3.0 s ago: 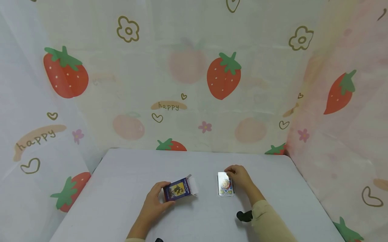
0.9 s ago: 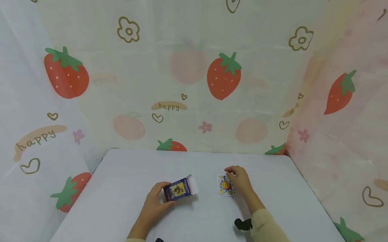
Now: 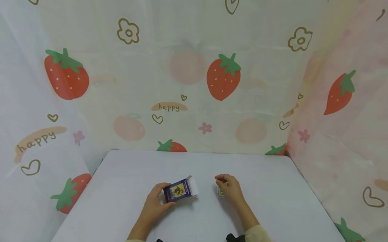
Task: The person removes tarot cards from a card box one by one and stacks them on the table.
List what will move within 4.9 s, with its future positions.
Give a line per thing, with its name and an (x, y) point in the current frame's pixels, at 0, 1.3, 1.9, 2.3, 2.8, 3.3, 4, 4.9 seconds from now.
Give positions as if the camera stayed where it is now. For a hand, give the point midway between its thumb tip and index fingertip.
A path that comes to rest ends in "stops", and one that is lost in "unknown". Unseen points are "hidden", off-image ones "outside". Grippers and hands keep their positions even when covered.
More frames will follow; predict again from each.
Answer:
right hand: (212, 176) (196, 185) (194, 188) (194, 189) (194, 190) (195, 190) (199, 188) (205, 183)

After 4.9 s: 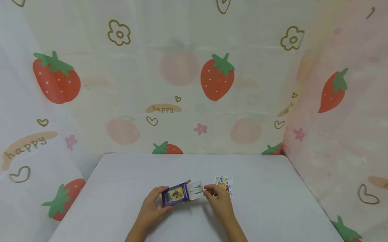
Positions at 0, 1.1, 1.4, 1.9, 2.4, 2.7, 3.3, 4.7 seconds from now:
white card with faint drawing: (195, 190) (196, 184) (197, 183) (202, 183) (208, 181) (213, 181) (217, 180) (221, 184)
right hand: (201, 185) (205, 176) (207, 174) (212, 171) (216, 168) (217, 165) (219, 165) (220, 170)

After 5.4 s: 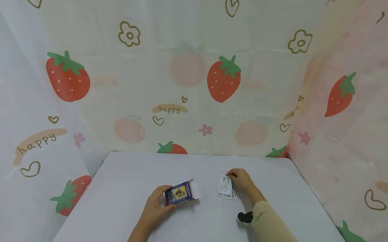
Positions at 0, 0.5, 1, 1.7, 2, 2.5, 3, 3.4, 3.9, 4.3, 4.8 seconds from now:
right hand: (224, 172) (224, 173) (224, 172) (222, 173) (220, 175) (215, 177) (210, 182) (206, 186) (198, 188) (196, 191) (195, 193)

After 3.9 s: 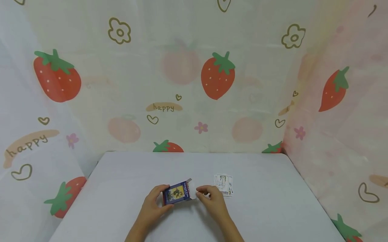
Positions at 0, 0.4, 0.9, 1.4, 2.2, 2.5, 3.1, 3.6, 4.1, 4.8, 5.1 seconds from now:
text card with yellow band: hidden hidden hidden (191, 193) (191, 193) (192, 193) (193, 191) (195, 189) (198, 186) (200, 184) (202, 183)
right hand: (194, 186) (192, 189) (191, 191) (191, 192) (192, 192) (194, 190) (196, 187) (200, 184) (205, 180) (208, 178) (211, 177)

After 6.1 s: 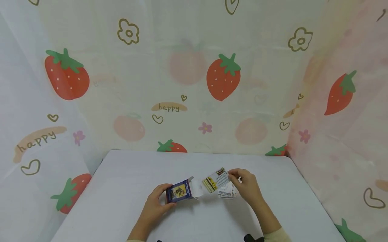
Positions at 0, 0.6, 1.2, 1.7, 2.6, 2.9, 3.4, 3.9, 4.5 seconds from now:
text card with yellow band: (216, 180) (221, 179) (224, 180) (223, 180) (225, 182) (225, 183) stops

